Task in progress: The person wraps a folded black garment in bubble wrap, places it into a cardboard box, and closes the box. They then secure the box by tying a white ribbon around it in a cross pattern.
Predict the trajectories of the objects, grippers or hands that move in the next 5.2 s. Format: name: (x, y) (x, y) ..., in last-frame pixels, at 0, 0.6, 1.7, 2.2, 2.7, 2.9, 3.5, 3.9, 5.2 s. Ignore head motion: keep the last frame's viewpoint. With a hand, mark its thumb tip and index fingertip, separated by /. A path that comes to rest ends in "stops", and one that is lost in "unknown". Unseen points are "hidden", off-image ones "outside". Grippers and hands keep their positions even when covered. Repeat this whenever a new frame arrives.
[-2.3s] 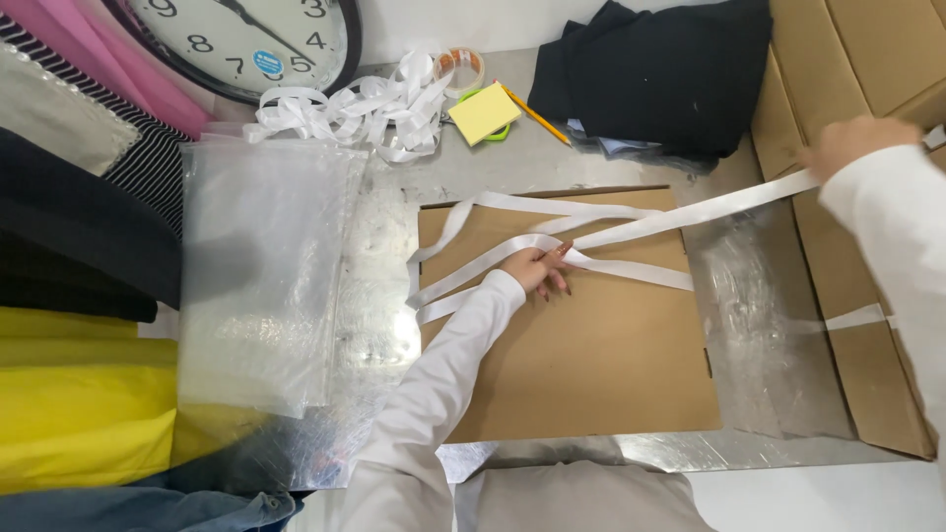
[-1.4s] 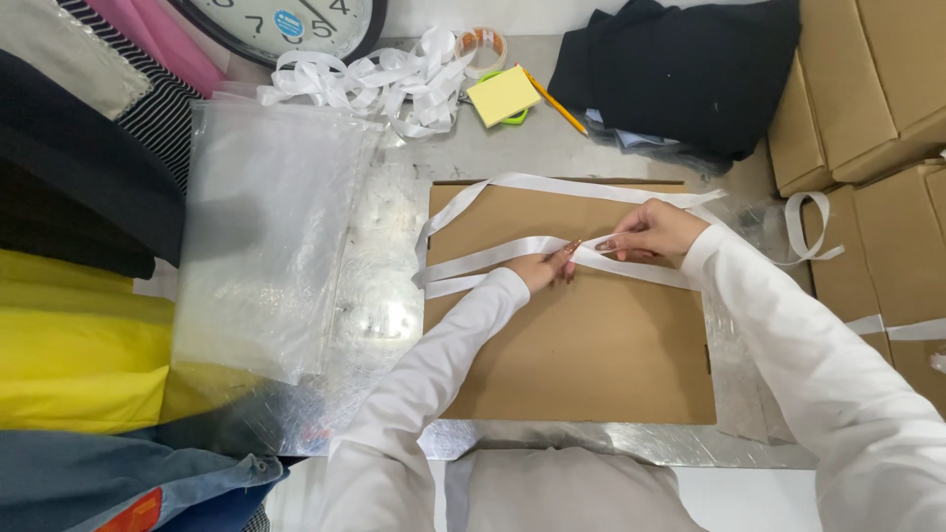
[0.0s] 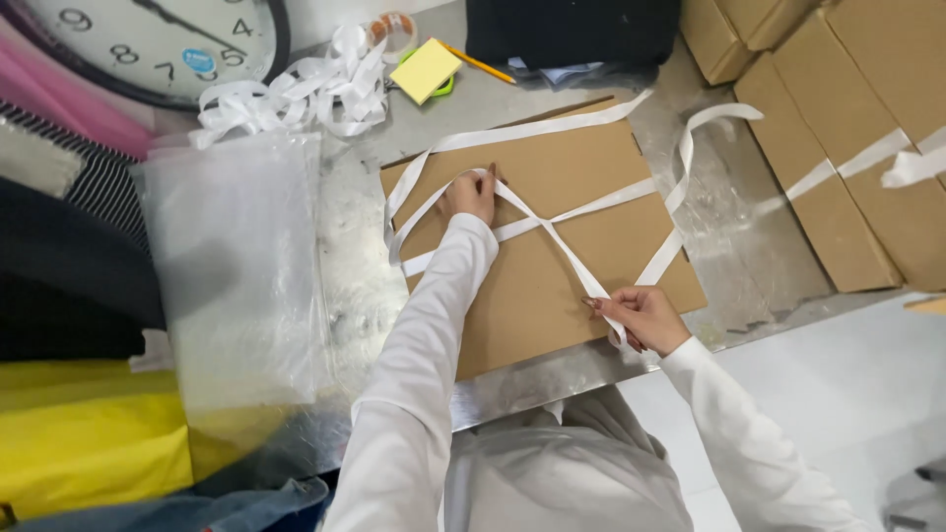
brown cardboard box: (535, 241) (528, 240) (530, 239) (554, 244) (563, 231) (568, 228) (567, 213) (536, 39) (541, 260)
long white ribbon: (541, 222) (535, 212) (536, 205) (545, 208) (548, 200) (560, 203) (560, 191) (520, 100) (527, 263)
left hand: (491, 174)/(488, 186) (509, 140)/(503, 147) (507, 140)/(510, 142) (471, 159)/(473, 165) (449, 172)/(452, 177) (454, 170)/(452, 179) (437, 178)/(438, 191) (384, 105)/(374, 114) (390, 275)/(406, 278)
right hand: (595, 302)/(600, 315) (577, 326)/(574, 337) (577, 318)/(579, 342) (667, 293)/(659, 308) (694, 236)/(681, 243) (700, 226)/(689, 238) (699, 192)/(692, 201) (715, 31)/(693, 43) (655, 230)/(650, 230)

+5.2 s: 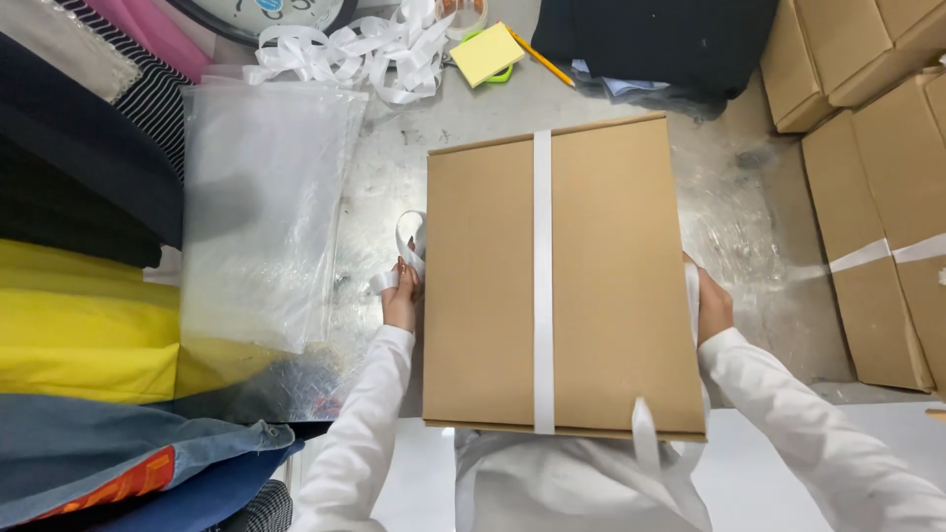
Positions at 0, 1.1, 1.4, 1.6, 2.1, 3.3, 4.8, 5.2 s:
brown cardboard box: (559, 281) (511, 220) stops
long white ribbon: (542, 281) (509, 227) (510, 223) (510, 222) (508, 222) (507, 228) (501, 225) (497, 224)
left hand: (401, 260)/(416, 266) (359, 212)/(372, 230) (361, 215)/(367, 234) (353, 210)/(357, 232) (227, 206)/(204, 202) (383, 249)/(370, 286) (382, 219)/(376, 229) (361, 211)/(360, 209)
right hand: (686, 278)/(681, 277) (662, 222)/(663, 212) (689, 194)/(699, 189) (798, 153)/(811, 124) (692, 191)/(681, 201) (623, 211)/(640, 247) (657, 177)/(643, 174) (682, 160)/(669, 173)

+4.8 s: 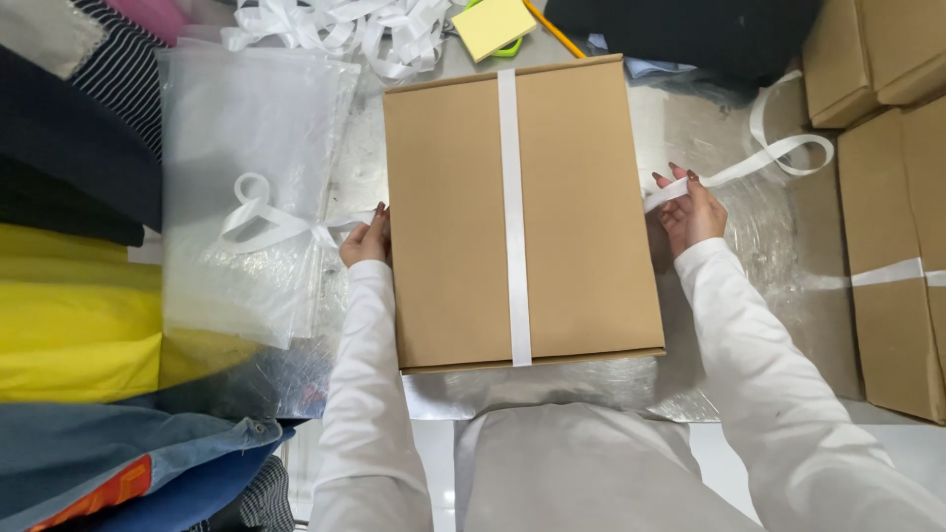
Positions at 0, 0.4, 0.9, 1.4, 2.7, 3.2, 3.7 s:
long white ribbon: (514, 219) (512, 220) (521, 219) (515, 194) (520, 178) stops
left hand: (385, 206)/(378, 216) (362, 198)/(362, 197) (460, 191)/(461, 179) (500, 203)/(517, 179) (521, 172)/(514, 180) (513, 168)/(533, 168) (509, 161)/(527, 170)
right hand: (690, 174)/(675, 169) (722, 158)/(706, 172) (626, 127)/(606, 131) (486, 115)/(475, 134) (523, 136)/(540, 160) (733, 78)/(758, 74) (542, 167)/(545, 170)

